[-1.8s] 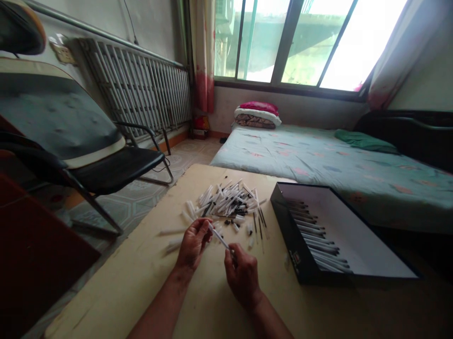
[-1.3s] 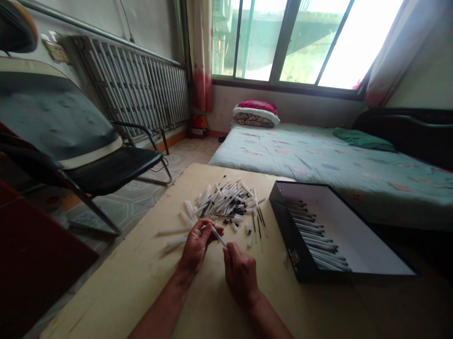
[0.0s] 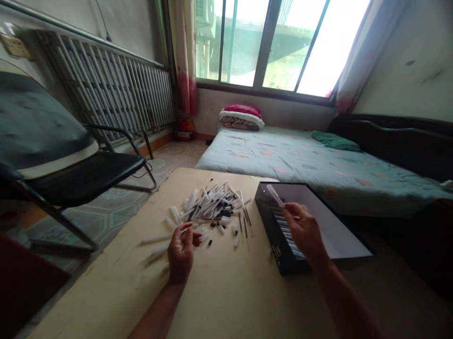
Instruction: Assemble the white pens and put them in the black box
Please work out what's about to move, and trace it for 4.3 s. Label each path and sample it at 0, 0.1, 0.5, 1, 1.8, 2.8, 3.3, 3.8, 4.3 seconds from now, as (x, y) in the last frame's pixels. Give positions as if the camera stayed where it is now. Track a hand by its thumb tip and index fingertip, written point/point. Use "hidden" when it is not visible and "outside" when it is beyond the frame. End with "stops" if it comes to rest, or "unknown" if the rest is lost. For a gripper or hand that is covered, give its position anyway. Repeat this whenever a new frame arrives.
white pen: hidden hidden hidden hidden hidden (202, 235) (191, 230) (195, 229) (195, 229)
left hand: (192, 230)/(192, 226) (193, 230)/(192, 226) (194, 230)/(193, 226) (191, 230)/(192, 227) (170, 229)/(172, 226) (204, 233)/(205, 242) (194, 230)/(193, 235) (200, 232)/(198, 234) (200, 232)/(198, 233)
right hand: (284, 211)/(280, 208) (295, 207)/(292, 205) (292, 205)/(286, 207) (288, 194)/(283, 192) (183, 270)/(177, 268) (214, 272)/(206, 268) (199, 290)/(192, 296) (233, 223)/(228, 222) (249, 236)/(249, 239)

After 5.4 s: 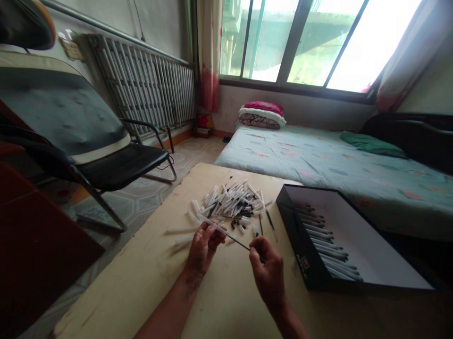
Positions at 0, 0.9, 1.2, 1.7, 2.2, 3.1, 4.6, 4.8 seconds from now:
white pen: (213, 225) (215, 227) (217, 226) (224, 231) stops
small black pen piece: hidden hidden (242, 222) (244, 239) (243, 241) hidden hidden hidden
left hand: (217, 226)/(216, 225) (218, 229)/(217, 226) (221, 229)/(219, 225) (227, 233)/(227, 231) (230, 234)/(230, 233) stops
right hand: (251, 248)/(251, 252) (249, 226)/(243, 227) (250, 229)/(242, 228) (245, 243)/(246, 240) (244, 242)/(245, 240) (245, 242)/(242, 247) (244, 241)/(241, 242) (245, 241)/(241, 251)

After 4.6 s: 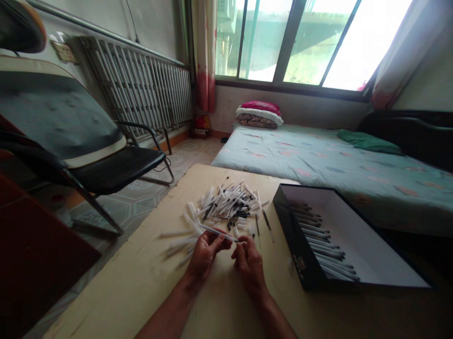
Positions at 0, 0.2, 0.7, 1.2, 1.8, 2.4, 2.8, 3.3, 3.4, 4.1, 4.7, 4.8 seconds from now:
white pen: (219, 234) (220, 234) (220, 234) (210, 231) (213, 230) (219, 233) (215, 232) (229, 232) (236, 237) (242, 243) stops
translucent pen cap: hidden hidden hidden (240, 224) (238, 244) (238, 244) (243, 245) (254, 242) (257, 240) (255, 242) hidden hidden
left hand: (226, 236)/(224, 234) (227, 237)/(226, 235) (225, 236)/(224, 234) (215, 229)/(215, 230) (218, 230)/(217, 229) (223, 233)/(221, 232) (220, 231)/(220, 232) (228, 239)/(233, 237) (231, 243)/(236, 240) (232, 247)/(237, 243) (232, 249)/(235, 248) (233, 249)/(236, 249)
right hand: (239, 243)/(237, 244) (241, 243)/(237, 253) (241, 244)/(237, 252) (241, 233)/(238, 231) (242, 247)/(240, 243) (241, 248)/(238, 244) (244, 247)/(243, 243) (255, 242)/(255, 239) (261, 239)/(259, 237) (258, 239)/(256, 239) (254, 241)/(252, 242) (255, 242)/(253, 243)

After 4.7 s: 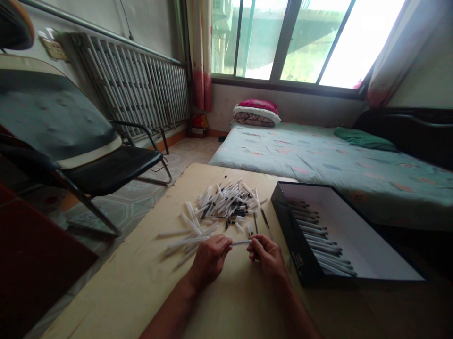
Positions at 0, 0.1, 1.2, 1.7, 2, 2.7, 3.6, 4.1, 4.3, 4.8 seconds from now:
white pen: (239, 243) (239, 244) (319, 213) hidden hidden hidden hidden hidden hidden hidden
white pen: hidden hidden hidden hidden hidden (215, 214) (210, 230) (211, 230) (209, 229) (206, 226)
thin ink refill: (256, 223) (256, 223) (256, 223) (256, 223) (256, 223) (256, 223) (256, 223) (255, 227) (256, 225) (233, 244)
left hand: (230, 248)/(234, 247) (231, 248)/(234, 248) (228, 240)/(231, 237) (227, 240)/(230, 239) (206, 231)/(207, 224) (206, 231)/(207, 224) (212, 226)/(214, 231) (214, 227)/(214, 230) (212, 227)/(212, 228) (207, 225)/(208, 226)
right hand: (252, 240)/(250, 240) (253, 240)/(251, 241) (324, 216)/(322, 218) (311, 219)/(310, 224) (263, 224)/(261, 228) (222, 216)/(217, 217) (260, 233)/(258, 232) (262, 240)/(263, 239) (261, 240)/(261, 242) (251, 259)/(246, 257)

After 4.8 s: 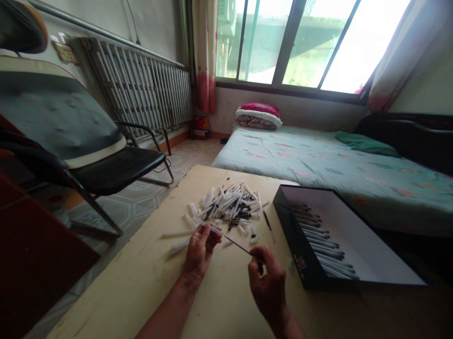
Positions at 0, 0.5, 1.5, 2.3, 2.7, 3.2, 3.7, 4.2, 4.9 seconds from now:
white pen: (210, 227) (226, 237) (217, 231) (222, 233) stops
small black pen piece: (253, 236) (253, 236) (251, 232) (239, 242) hidden hidden hidden hidden hidden
left hand: (212, 226)/(212, 227) (228, 238)/(229, 237) (220, 230)/(219, 229) (225, 234)/(225, 233) stops
right hand: (255, 260)/(250, 258) (250, 251)/(246, 249) (252, 232)/(250, 234) (240, 244)/(241, 242) (242, 244)/(241, 250) (242, 244)/(239, 248) (243, 244)/(239, 255) (243, 244)/(239, 250) (243, 243)/(239, 254)

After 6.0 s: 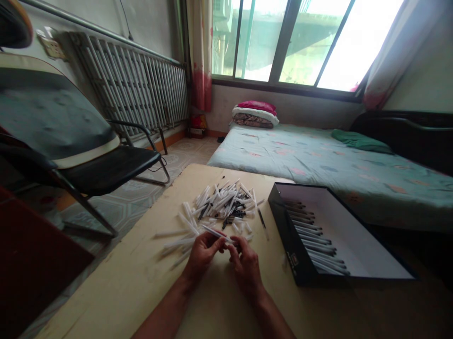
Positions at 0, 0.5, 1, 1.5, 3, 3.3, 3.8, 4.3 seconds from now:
white pen: (219, 235) (242, 225) (227, 237) (220, 243) (253, 223) (317, 197) (299, 211) hidden
left hand: (225, 239)/(225, 236) (224, 243)/(228, 241) (204, 224)/(204, 218) (206, 225)/(205, 220) (218, 231)/(217, 220) (219, 231)/(219, 223) (219, 231)/(219, 225) (212, 231)/(212, 226)
right hand: (233, 245)/(230, 240) (244, 241)/(242, 239) (235, 254)/(231, 248) (228, 257)/(226, 255) (258, 236)/(250, 233) (319, 208)/(317, 203) (309, 219)/(303, 220) (306, 201)/(303, 197)

